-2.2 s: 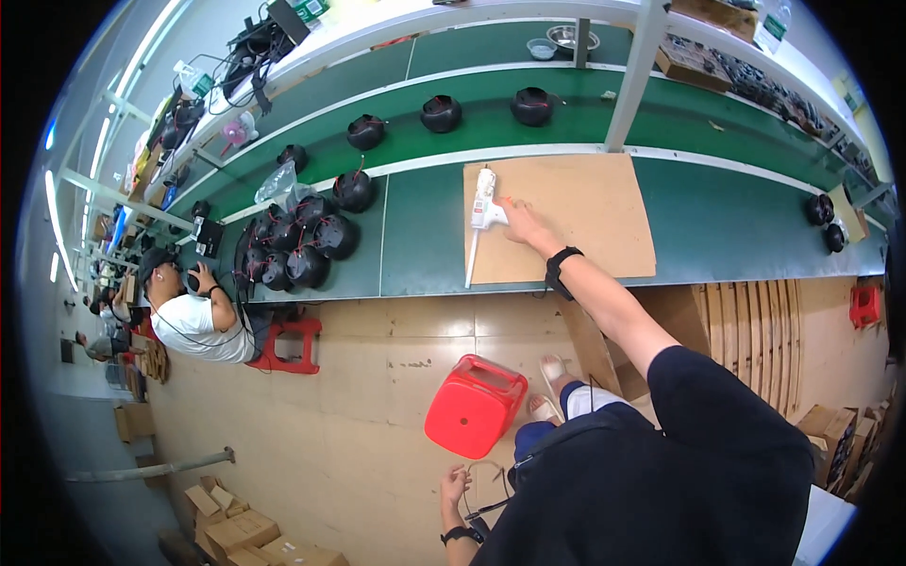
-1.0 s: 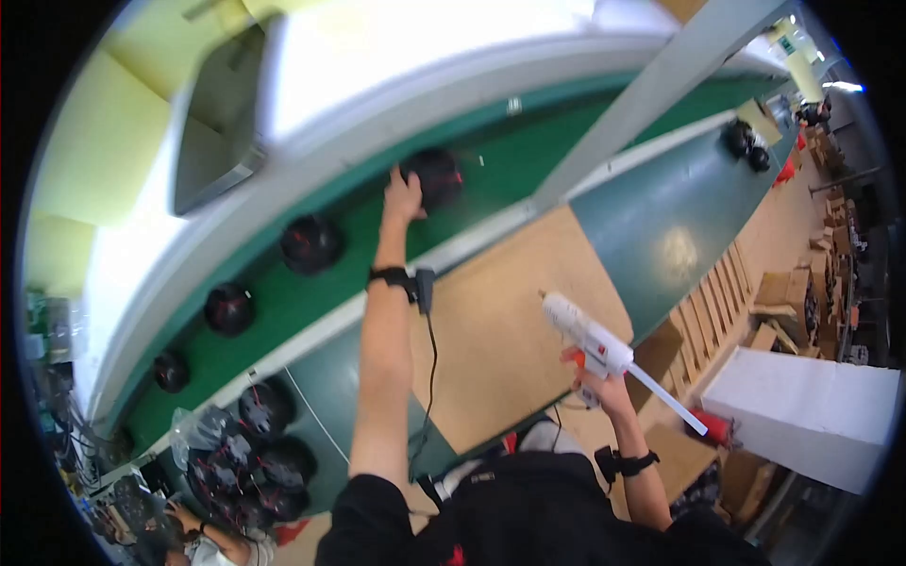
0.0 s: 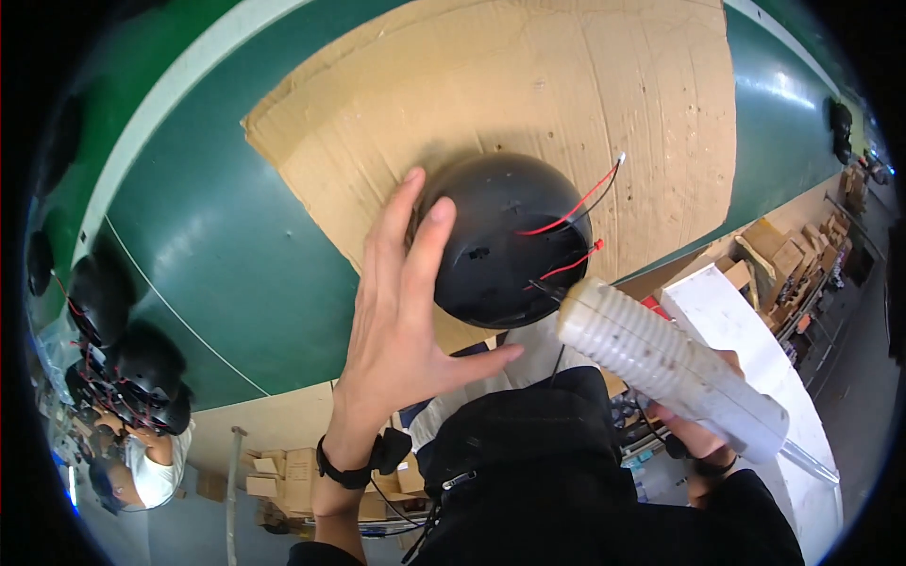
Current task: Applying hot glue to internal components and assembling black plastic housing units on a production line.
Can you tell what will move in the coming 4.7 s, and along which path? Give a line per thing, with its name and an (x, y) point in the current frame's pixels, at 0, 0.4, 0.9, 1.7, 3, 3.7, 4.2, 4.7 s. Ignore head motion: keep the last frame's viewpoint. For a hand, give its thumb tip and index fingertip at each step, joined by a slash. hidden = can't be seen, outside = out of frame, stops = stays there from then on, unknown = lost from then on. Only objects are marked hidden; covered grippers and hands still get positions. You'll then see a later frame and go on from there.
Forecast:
white hot glue gun: (687, 375) (661, 374) (669, 361) (669, 361) (679, 390) (671, 383) (688, 376) (676, 386)
round black plastic housing with wires: (503, 241) (511, 234) (520, 228) (525, 225) (535, 221) (530, 219) (544, 212) (543, 213)
left hand: (490, 329)/(437, 188) (500, 310)/(438, 191) (503, 306)/(444, 189) (510, 313)/(436, 190) (506, 314)/(433, 198) (509, 313)/(420, 205) stops
right hand: (651, 413)/(653, 366) (624, 398)/(636, 354) (627, 395)/(639, 354) (624, 405)/(647, 347) (654, 423)/(691, 383) (647, 417)/(661, 388) (646, 421)/(652, 386) (643, 420)/(646, 402)

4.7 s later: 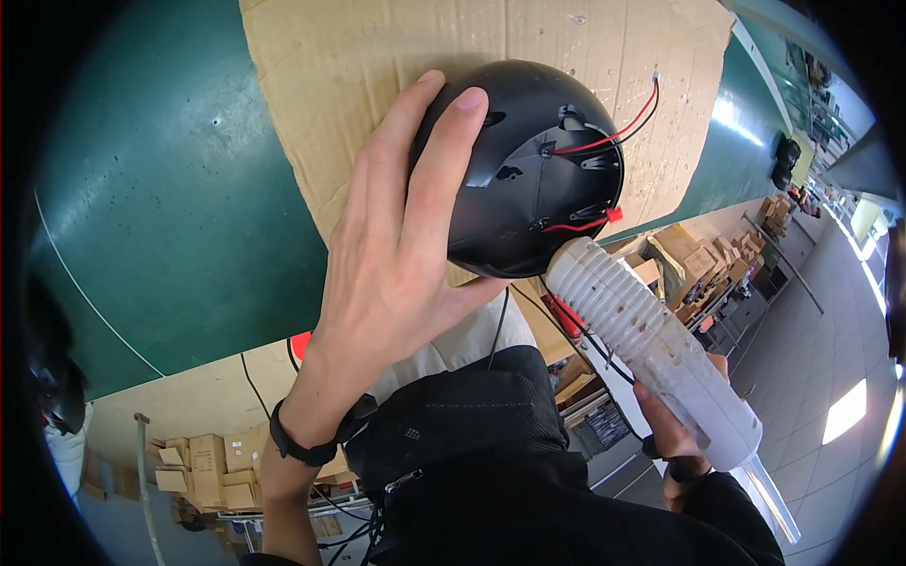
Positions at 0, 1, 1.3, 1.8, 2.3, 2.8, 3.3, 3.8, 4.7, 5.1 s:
white hot glue gun: (665, 354) (667, 371) (665, 370) (711, 334) (662, 329) (608, 367) (649, 320) (672, 320) (699, 279) (688, 244)
round black plastic housing with wires: (517, 168) (520, 166) (524, 168) (505, 165) (581, 126) (713, 105) (777, 168) stops
left hand: (491, 260)/(470, 85) (500, 258)/(478, 80) (489, 261)/(483, 80) (491, 260)/(477, 96) (545, 216)/(574, 35) (725, 153)/(754, 110) unknown
right hand: (629, 391)/(638, 370) (629, 398)/(684, 356) (634, 409)/(668, 372) (660, 393)/(655, 333) (639, 332)/(642, 320) (598, 373)/(602, 355) (638, 330)/(640, 311) (642, 340)/(658, 313) (672, 325)/(664, 283) (659, 312)/(654, 263)

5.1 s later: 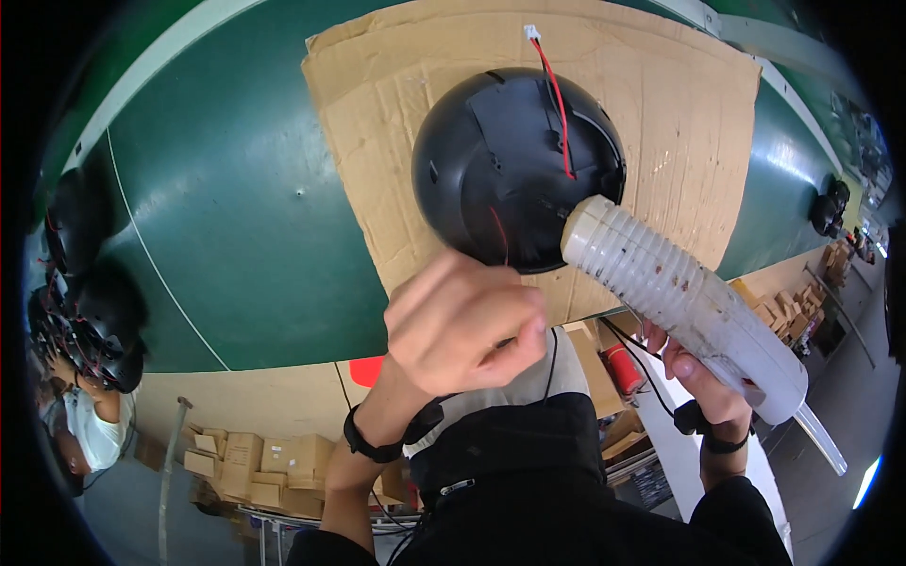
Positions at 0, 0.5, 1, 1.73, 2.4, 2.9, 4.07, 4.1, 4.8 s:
white hot glue gun: (697, 311) (684, 327) (694, 337) (684, 329) (667, 338) (693, 350) (710, 335) (711, 335) (710, 347)
round black plastic housing with wires: (518, 170) (520, 172) (500, 171) (514, 173) (482, 182) (492, 187) (505, 186) (506, 186) (533, 175)
left hand: (523, 292)/(514, 288) (531, 314)/(536, 304) (537, 310)/(529, 304) (527, 333)/(522, 321) (415, 220)/(408, 195) (371, 133)/(380, 97) (674, 74)/(651, 88) (679, 71)/(657, 85) (557, 147)/(559, 133)
right hand: (661, 376)/(664, 329) (650, 388)/(664, 316) (759, 442)/(774, 394) (633, 369)/(645, 305) (615, 366)/(625, 305) (737, 453)/(753, 411) (672, 372)/(688, 341) (673, 371)/(689, 340) (684, 385)/(682, 354)

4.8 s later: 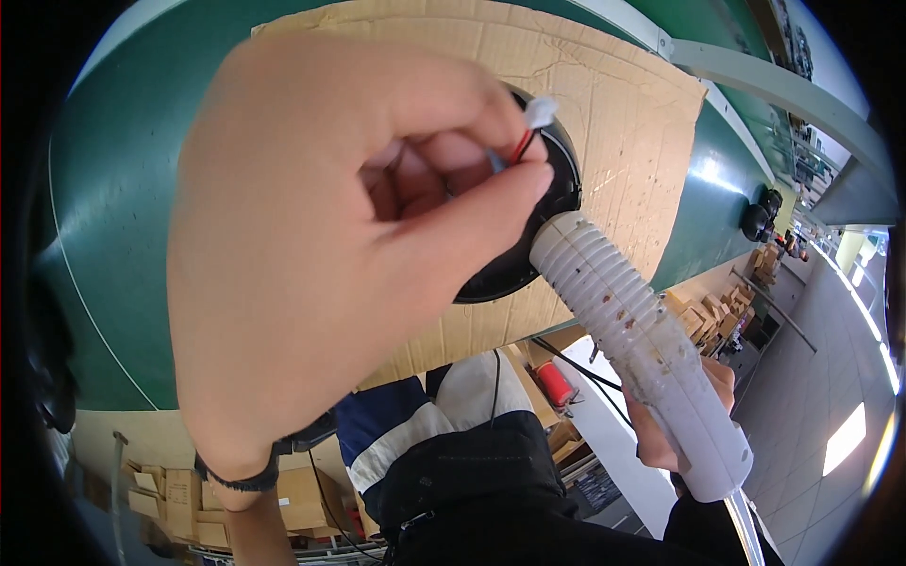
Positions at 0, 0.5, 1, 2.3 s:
white hot glue gun: (654, 357) (651, 354) (642, 361) (666, 374)
round black plastic housing with wires: (488, 195) (457, 188) (445, 192) (603, 208)
left hand: (514, 165)/(516, 150) (445, 297)/(466, 268) (443, 296)/(443, 162) (561, 273)/(622, 146)
right hand: (631, 395)/(626, 367) (633, 390)/(628, 369) (627, 395)/(630, 378) (652, 384)/(651, 364)

